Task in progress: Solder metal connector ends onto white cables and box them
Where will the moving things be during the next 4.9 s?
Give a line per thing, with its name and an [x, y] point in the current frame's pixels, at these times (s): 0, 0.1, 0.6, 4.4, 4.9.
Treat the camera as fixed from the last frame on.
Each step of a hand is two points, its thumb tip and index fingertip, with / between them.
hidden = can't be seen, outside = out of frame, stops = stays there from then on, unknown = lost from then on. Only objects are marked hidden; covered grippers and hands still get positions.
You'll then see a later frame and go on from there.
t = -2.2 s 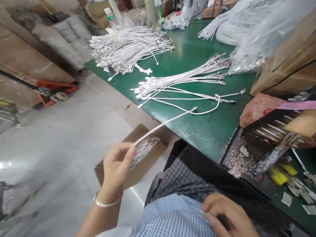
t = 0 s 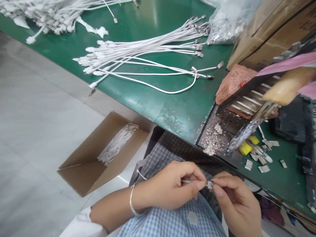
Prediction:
white cable with metal connector: [153, 87] [153, 87] [153, 87] [140, 137] [150, 140]
left hand: [205, 185]/[204, 188] [206, 187]/[204, 190] [206, 187]/[201, 190] [187, 197]/[191, 196] [197, 191]/[200, 192]

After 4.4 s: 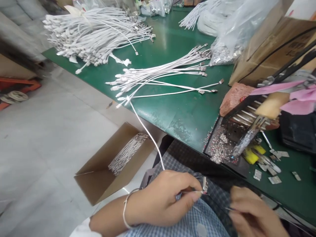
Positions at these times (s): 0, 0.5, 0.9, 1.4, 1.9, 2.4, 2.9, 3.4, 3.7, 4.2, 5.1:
white cable with metal connector: [155, 144] [163, 146] [164, 145] [168, 143] [178, 148] [179, 144] [179, 144] [178, 144] [178, 144] [176, 147] [179, 154]
thin solder wire: hidden hidden [226, 198] [226, 185] [232, 170] [233, 166] [232, 166] [231, 165] [231, 166] [227, 171] hidden
left hand: [197, 197]/[201, 197] [207, 194]/[210, 196] [209, 192]/[212, 197] [210, 174]/[212, 182] [216, 163]/[221, 169] [216, 160]/[222, 163] [217, 160]/[223, 163] [216, 160]/[222, 163] [216, 161]/[222, 163] [213, 164]/[219, 167] [215, 180]/[221, 185]

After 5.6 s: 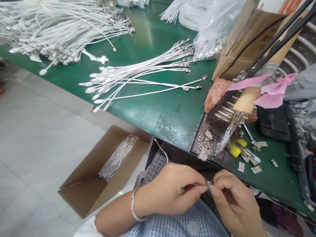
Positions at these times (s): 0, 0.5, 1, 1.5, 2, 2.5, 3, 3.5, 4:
left hand: [205, 188]/[208, 192] [201, 183]/[204, 188] [201, 180]/[202, 187] [196, 184]/[198, 189] [192, 184]/[196, 191] [190, 183]/[195, 190] [190, 185]/[193, 194] [191, 181]/[194, 189] [190, 182]/[192, 189]
right hand: [216, 185]/[218, 195] [214, 182]/[208, 179] [216, 182]/[210, 179] [216, 189]/[202, 187] [214, 190]/[201, 187] [212, 186]/[202, 192] [214, 192]/[204, 192] [211, 183]/[208, 186] [209, 187]/[200, 185]

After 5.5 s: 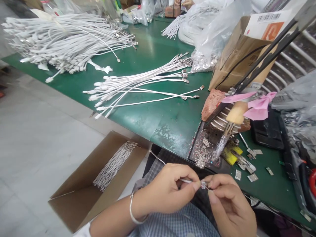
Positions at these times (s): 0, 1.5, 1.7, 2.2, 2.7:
white cable with metal connector: [164, 163] [165, 153] stops
left hand: [197, 185]/[198, 193] [204, 169]/[205, 172] stops
right hand: [211, 192]/[212, 199] [215, 174]/[213, 178] [214, 174]/[213, 179] [212, 175]/[211, 179] [214, 174]/[214, 179]

